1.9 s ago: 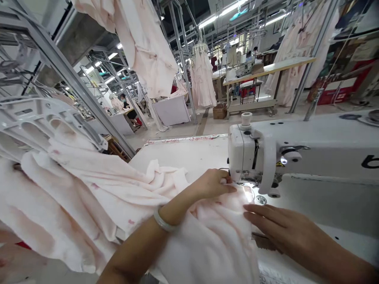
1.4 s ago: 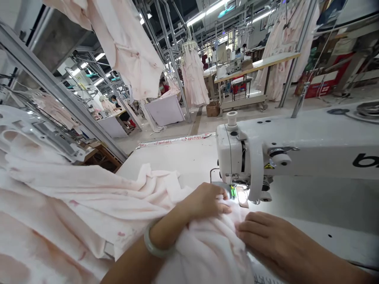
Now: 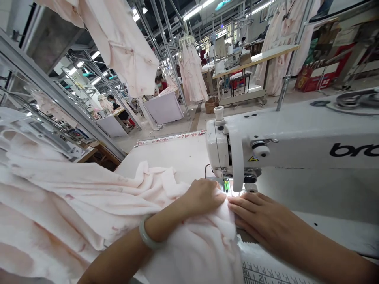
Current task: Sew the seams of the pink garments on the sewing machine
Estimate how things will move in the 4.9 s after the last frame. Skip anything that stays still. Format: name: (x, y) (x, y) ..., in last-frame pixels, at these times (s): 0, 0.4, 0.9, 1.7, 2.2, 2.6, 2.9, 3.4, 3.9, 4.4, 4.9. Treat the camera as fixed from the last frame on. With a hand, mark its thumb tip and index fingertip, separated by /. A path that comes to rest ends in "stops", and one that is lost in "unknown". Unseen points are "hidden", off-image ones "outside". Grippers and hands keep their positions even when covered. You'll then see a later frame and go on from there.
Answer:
pink floral garment: (157, 205) (158, 205) (158, 201) (158, 214) (155, 215) (155, 208) (156, 210) (153, 208) stops
left hand: (221, 196)/(215, 201) (221, 193)/(219, 192) (219, 186)/(218, 190) (224, 250)/(227, 223) (231, 239)/(236, 238) (225, 214)/(233, 210) (228, 239)/(230, 209) (213, 202)/(215, 201) (217, 213)/(226, 213) (222, 222)/(229, 221) (223, 225)/(235, 216)
right hand: (237, 216)/(229, 214) (238, 212)/(230, 210) (236, 210)/(226, 200) outside (244, 269)/(233, 273) (242, 236)/(228, 241) (242, 257)/(226, 254) (242, 251)/(228, 248) (237, 223)/(227, 221) (244, 258)/(232, 255) (245, 251)/(230, 249)

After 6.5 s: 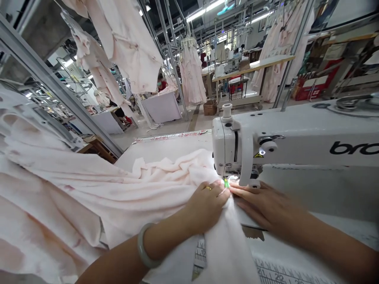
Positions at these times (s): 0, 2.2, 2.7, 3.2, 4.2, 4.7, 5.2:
pink floral garment: (160, 199) (151, 217) (148, 219) (147, 220) (161, 201) (164, 199) (163, 197)
left hand: (222, 204)/(228, 195) outside outside outside (226, 213)/(224, 218) (227, 206)/(235, 201) (224, 206)/(232, 194)

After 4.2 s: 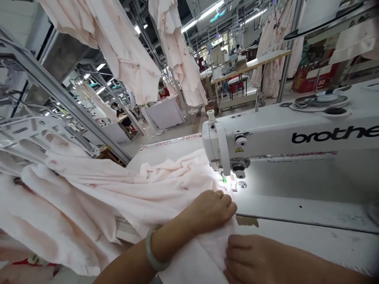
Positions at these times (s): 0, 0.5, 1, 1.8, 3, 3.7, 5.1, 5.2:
pink floral garment: (166, 197) (168, 195) (167, 193) (168, 190) (171, 183) (169, 182) (167, 178) (169, 176)
left hand: (225, 205)/(224, 210) (225, 198)/(231, 193) (223, 198)/(230, 188) (222, 199)/(230, 191) (218, 209)/(217, 205) (224, 202)/(216, 197) (220, 197)/(226, 195) (219, 193)/(224, 192)

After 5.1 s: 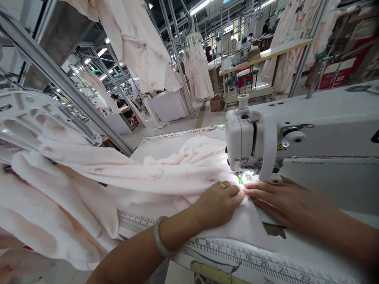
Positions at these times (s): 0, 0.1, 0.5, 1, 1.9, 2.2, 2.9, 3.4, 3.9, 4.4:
left hand: (235, 199)/(242, 197) (234, 195)/(239, 194) (234, 193)/(240, 192) (231, 200)/(236, 200) (222, 197)/(230, 193) (242, 211)/(239, 213) (234, 206)/(239, 201) (246, 204)/(243, 204) (244, 206)/(239, 209) (244, 210)/(245, 207)

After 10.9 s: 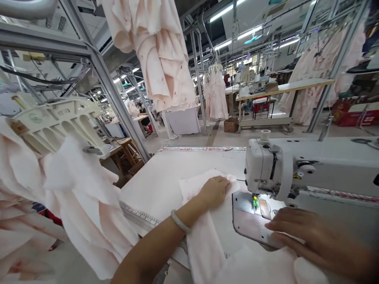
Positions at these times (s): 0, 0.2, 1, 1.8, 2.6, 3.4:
small pink fabric piece: (200, 209) (204, 210) (214, 221) (214, 207) (214, 204) (213, 204)
left hand: (227, 189)/(231, 188) (234, 214)/(242, 211) (252, 241)/(255, 237) (247, 216)/(256, 217) (245, 210)/(258, 216) (252, 216)/(257, 219)

